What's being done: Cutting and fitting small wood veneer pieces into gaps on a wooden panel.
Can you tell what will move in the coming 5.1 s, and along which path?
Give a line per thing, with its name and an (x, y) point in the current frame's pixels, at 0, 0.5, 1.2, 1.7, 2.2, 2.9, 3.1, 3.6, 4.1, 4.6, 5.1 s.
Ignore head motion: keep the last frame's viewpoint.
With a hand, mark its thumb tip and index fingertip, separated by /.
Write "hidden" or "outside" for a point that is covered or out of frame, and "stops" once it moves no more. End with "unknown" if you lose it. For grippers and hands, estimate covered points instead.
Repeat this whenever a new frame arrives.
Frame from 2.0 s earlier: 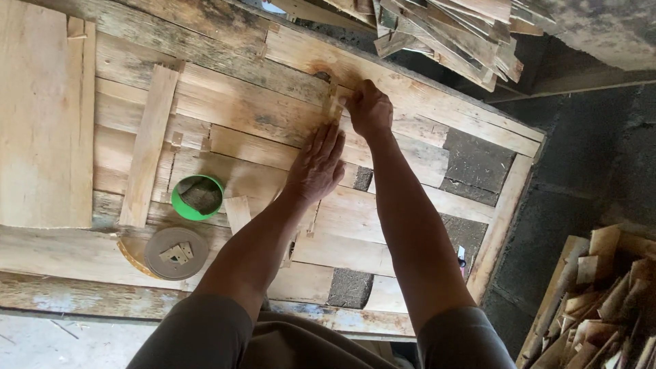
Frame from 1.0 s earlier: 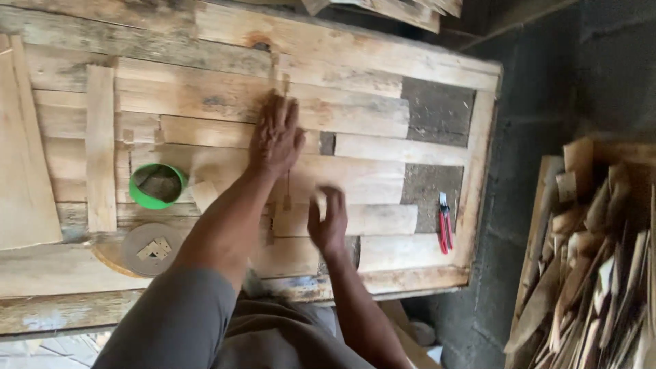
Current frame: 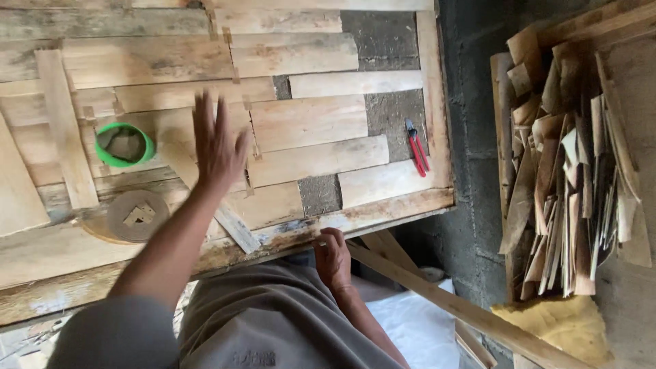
narrow veneer strip with a gray end: (222, 215) (222, 215) (222, 215) (204, 210) (213, 203) (223, 200) (223, 200) (227, 201) (228, 194) (222, 196) (222, 196)
left hand: (249, 131)/(220, 96) (193, 262)/(192, 252) (213, 271)/(208, 266) (242, 234)/(211, 230) (239, 229)/(216, 224) (241, 230)/(238, 229) (241, 229)/(238, 227) (246, 231)/(243, 228) (243, 225)/(236, 223) (338, 199)/(350, 180) (367, 200)/(358, 167)
right hand: (319, 244)/(320, 236) (300, 249)/(300, 245) (290, 266)/(290, 261) (323, 279)/(320, 276) (346, 262)/(345, 259) (411, 192)/(422, 187) (393, 191)/(417, 176) (388, 188)/(413, 173) stops

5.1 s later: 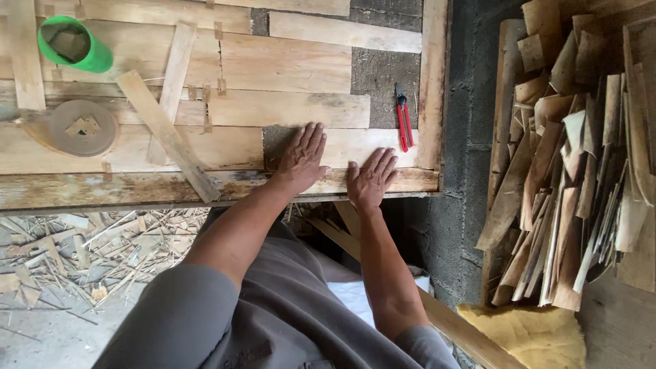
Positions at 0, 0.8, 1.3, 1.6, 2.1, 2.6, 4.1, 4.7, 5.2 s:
narrow veneer strip with a gray end: (168, 136) (168, 136) (168, 136) (168, 136) (168, 136) (168, 136) (168, 136) (144, 125) (117, 128)
left hand: (330, 168)/(324, 131) (308, 149)/(323, 128) (322, 159)/(317, 127) (310, 154)/(325, 130) (314, 176)/(311, 138) (172, 226)/(169, 230) outside outside outside
right hand: (353, 161)/(383, 149) (351, 160)/(381, 147) (350, 159)/(381, 146) (350, 160)/(382, 146) (351, 160)/(385, 148) (354, 166)/(389, 153) (238, 206)/(238, 181) (195, 175)/(201, 157) (199, 176)/(203, 171)

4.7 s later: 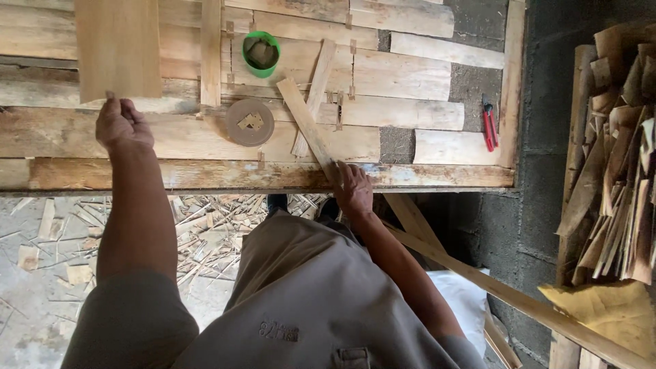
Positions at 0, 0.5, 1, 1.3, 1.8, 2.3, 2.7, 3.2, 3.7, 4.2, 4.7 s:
wide rectangular veneer sheet: (118, 33) (102, 35) (109, 39) (205, 56) (269, 131) (278, 136) (280, 139) (282, 142) (264, 148) (254, 146) (161, 71)
narrow veneer strip with a gray end: (310, 131) (307, 132) (334, 178) stops
left hand: (107, 92)/(113, 95) (99, 90)/(101, 81) (93, 99)/(86, 95) (132, 114)/(128, 112) (185, 151)/(184, 146) (193, 151)/(194, 147) (197, 151)/(199, 147) (200, 159)/(201, 156) (180, 162)/(182, 158) (165, 156)/(165, 143) (86, 140)/(82, 128)
right hand: (334, 176)/(339, 161) (337, 177)/(338, 173) (345, 171)/(349, 164) (354, 148)/(359, 140) (351, 146)/(381, 117) (378, 140)/(369, 136) (372, 143)/(367, 148) (377, 144)/(369, 148) (364, 148)/(353, 155) (357, 148)/(345, 154) (361, 148)/(356, 143)

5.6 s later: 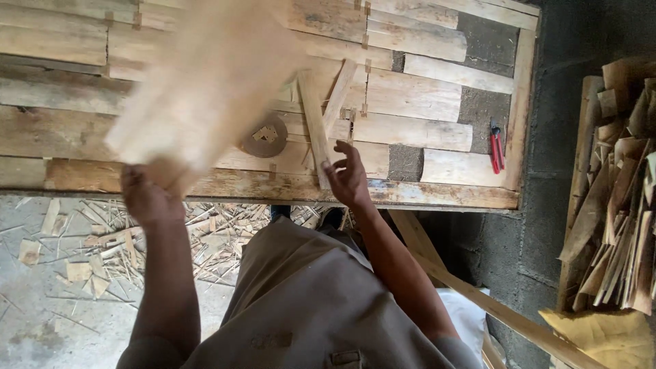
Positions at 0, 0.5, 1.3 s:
wide rectangular veneer sheet: (205, 87) (327, 161) (426, 160)
left hand: (137, 168)/(129, 148) (238, 156)/(238, 142) (366, 164)/(365, 147)
right hand: (326, 160)/(338, 143) (402, 167)/(398, 159) (485, 161)/(494, 140)

